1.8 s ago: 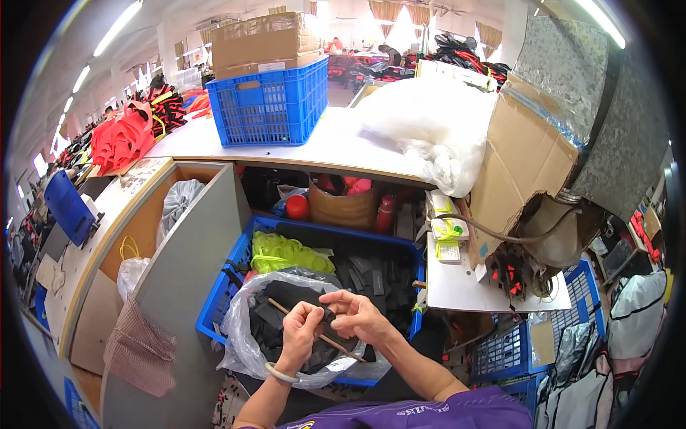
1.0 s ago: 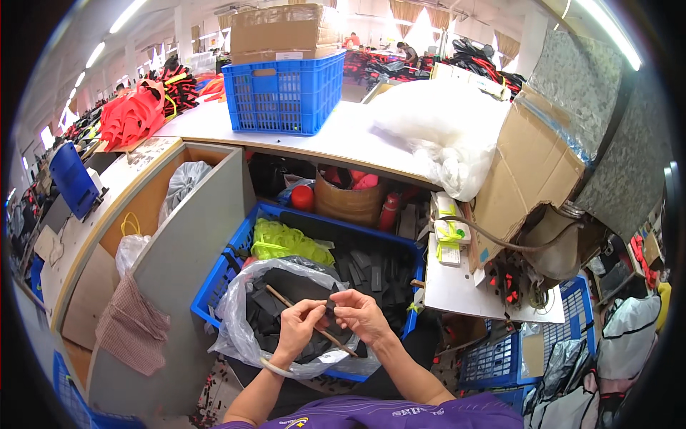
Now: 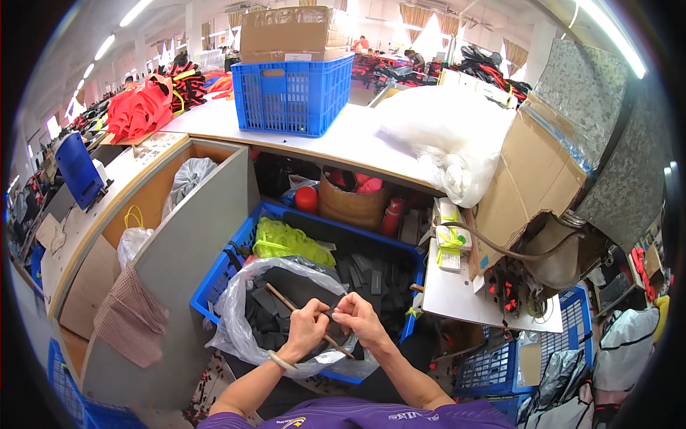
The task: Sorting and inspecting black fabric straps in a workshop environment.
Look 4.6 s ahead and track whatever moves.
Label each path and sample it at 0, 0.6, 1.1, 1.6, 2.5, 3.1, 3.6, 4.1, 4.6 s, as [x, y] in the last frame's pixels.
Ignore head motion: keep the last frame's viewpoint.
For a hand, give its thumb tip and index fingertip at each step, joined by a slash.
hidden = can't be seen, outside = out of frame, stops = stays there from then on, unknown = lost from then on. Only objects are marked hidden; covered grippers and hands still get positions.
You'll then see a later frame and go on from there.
short black fabric sleeve: [330, 312] [326, 313] [320, 308] [330, 298] [319, 311] [309, 321] [312, 315] [304, 303] [303, 304]
left hand: [323, 315]/[327, 311] [325, 317]/[326, 307] [321, 317]/[322, 303] [317, 314]/[324, 298] [299, 308]/[311, 301] [303, 293]/[306, 285] [313, 297]/[316, 287] [294, 277]/[304, 282] [310, 289]/[318, 290]
right hand: [336, 314]/[340, 309] [334, 315]/[336, 309] [329, 308]/[329, 303] [351, 299]/[351, 289] [333, 317]/[332, 318] [313, 334]/[312, 338] [318, 317]/[317, 345] [300, 309]/[299, 324] [301, 313]/[308, 314]

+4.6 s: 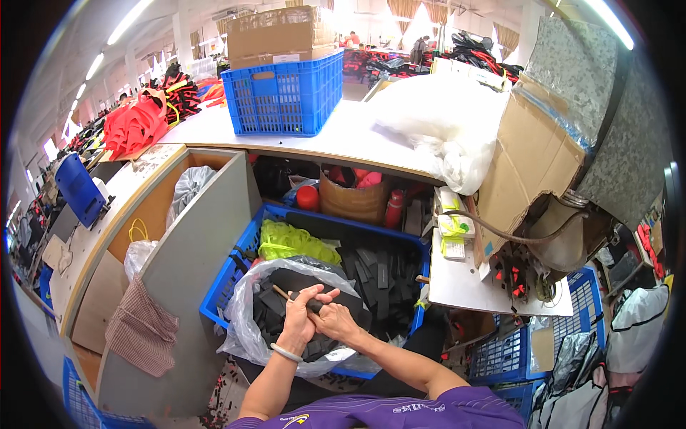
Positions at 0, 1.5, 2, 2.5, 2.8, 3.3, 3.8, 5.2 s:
short black fabric sleeve: [308, 302] [297, 301] [300, 302] [291, 317] [297, 317] [289, 332] [266, 325] [234, 278]
wooden stick: [318, 319] [318, 319] [318, 319] [318, 319] [318, 319] [318, 319] [309, 316] [281, 322]
left hand: [313, 287]/[321, 288] [279, 276]/[289, 294] [296, 281]/[297, 295] [288, 293]/[287, 309] [299, 295]/[298, 313] [287, 310]/[288, 325] [254, 307]/[264, 321] [238, 265]/[248, 281]
right hand: [306, 312]/[314, 313] [299, 304]/[298, 310] [304, 317]/[296, 307] [312, 343]/[291, 321] [310, 341]/[299, 322] [302, 353]/[295, 341] [337, 340]/[341, 335] [329, 355]/[319, 346]

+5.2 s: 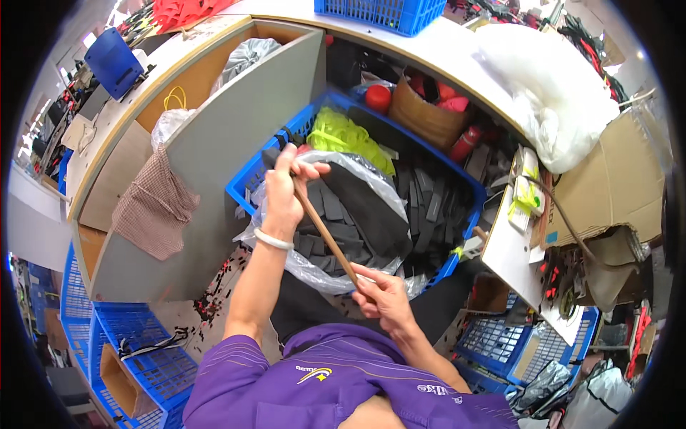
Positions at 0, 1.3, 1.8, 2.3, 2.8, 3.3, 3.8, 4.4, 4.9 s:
short black fabric sleeve: [279, 163] [275, 161] [299, 184] [292, 191] [298, 200] [228, 188] [309, 236] [337, 254] [330, 253]
wooden stick: [322, 228] [292, 177] [299, 172] [293, 181] [305, 200] [347, 226] [348, 207] stops
left hand: [289, 147]/[295, 170] [275, 126]/[293, 155] [298, 139]/[304, 174] [287, 157]/[299, 180] [270, 172]/[292, 187] [213, 167]/[226, 187] [324, 226]/[315, 239] [336, 233]/[355, 259] [339, 238]/[352, 251]
right hand: [362, 281]/[353, 266] [358, 242]/[348, 223] [350, 246]/[341, 225] [361, 251]/[350, 230] [358, 264]/[351, 245] [381, 273]/[378, 262] [357, 213]/[347, 200] [352, 228]/[352, 227] [345, 219]/[349, 216]

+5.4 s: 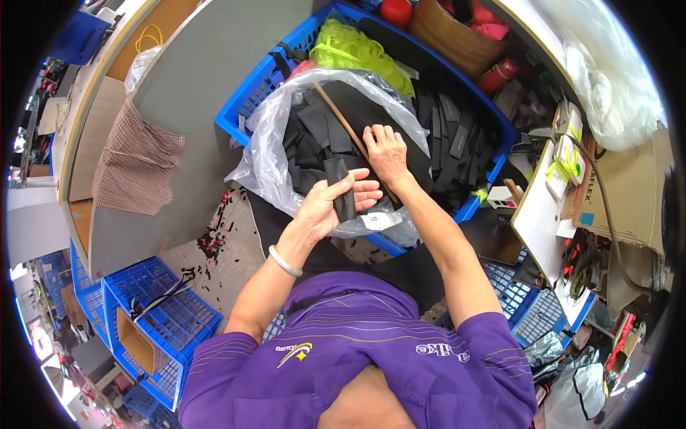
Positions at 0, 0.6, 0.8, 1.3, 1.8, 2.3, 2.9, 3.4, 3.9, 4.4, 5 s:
short black fabric sleeve: [341, 190] [345, 213] [358, 219] [351, 207] [358, 142] [377, 130] [370, 126] [288, 86] [313, 125] [338, 130] [324, 178]
long black strap: hidden hidden hidden hidden hidden hidden hidden hidden hidden [369, 143] [399, 214]
wide bundle of black fabric strips: [375, 119] [375, 119] [375, 119] [375, 119] [387, 129] [394, 130] [370, 121] [379, 124] [377, 117] [378, 127] [394, 138]
left hand: [352, 175]/[368, 174] [363, 198]/[372, 208] [362, 196]/[379, 215] [347, 188]/[360, 191] [356, 125]/[367, 129] [381, 136]/[385, 120] [363, 131]/[370, 113] [299, 80]/[306, 82] [325, 127]/[327, 123] [344, 135]/[338, 121] [343, 175]/[355, 164]
right hand: [370, 142]/[370, 132] [345, 183]/[348, 184] [351, 192]/[354, 191] [384, 161]/[397, 152] [399, 154]/[408, 146] [402, 149]/[401, 130] [398, 161]/[390, 121] [383, 141]/[384, 127] [392, 126]/[395, 128] [369, 146]/[372, 142] [399, 210]/[397, 193]

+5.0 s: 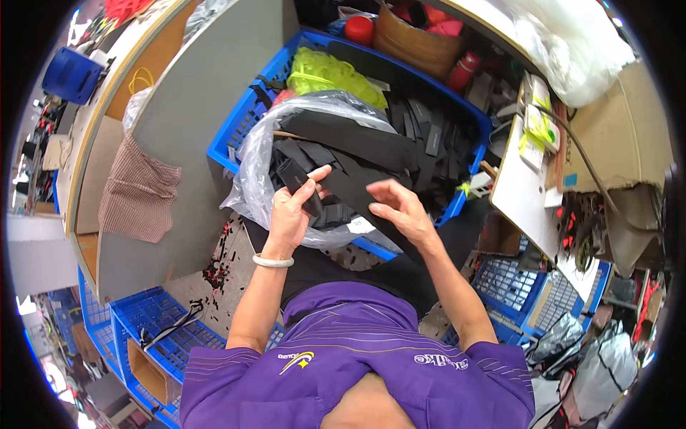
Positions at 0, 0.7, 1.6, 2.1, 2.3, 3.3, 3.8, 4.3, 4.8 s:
short black fabric sleeve: [299, 187] [308, 196] [307, 176] [302, 171] [318, 175] [346, 181] [386, 229] [383, 199] [397, 187]
long black strap: [375, 212] [381, 217] [358, 214] [346, 208] [340, 209] [341, 174] [395, 211] [381, 207] [392, 198]
left hand: [314, 181]/[325, 171] [323, 182]/[339, 184] [334, 173]/[329, 164] [330, 171]/[323, 161] [349, 177]/[343, 162] [372, 174]/[383, 173] [411, 242]/[417, 242] [394, 199]/[409, 214] [400, 203]/[401, 214]
right hand: [373, 208]/[371, 193] [364, 214]/[368, 205] [341, 204]/[346, 202] [331, 228]/[334, 201] [343, 223]/[335, 200] [349, 234]/[355, 208] [414, 182]/[403, 183] [390, 156]/[398, 170] [398, 163]/[405, 171]

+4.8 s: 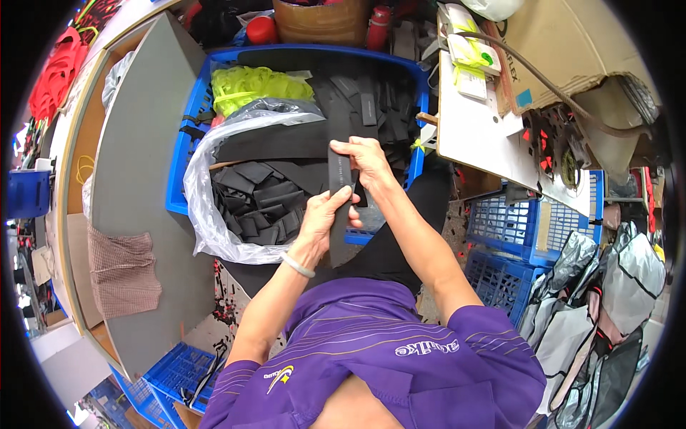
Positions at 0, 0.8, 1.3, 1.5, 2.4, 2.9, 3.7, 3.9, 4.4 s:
short black fabric sleeve: hidden hidden [266, 197] [287, 208] [299, 208] [310, 193] [320, 180] [319, 178] [323, 185]
left hand: [348, 187]/[355, 197] [257, 229]/[258, 226] [258, 203]/[260, 207] [274, 213]/[276, 221] [299, 210]/[301, 201] [317, 205]/[299, 181] [315, 184]/[313, 178] stops
right hand: [333, 147]/[344, 152] [340, 122]/[341, 115] [293, 216]/[282, 209] [323, 225]/[318, 211] [329, 220]/[307, 215] [330, 186]/[328, 181] [328, 178]/[327, 174] [331, 176]/[328, 171] [325, 175]/[330, 180]

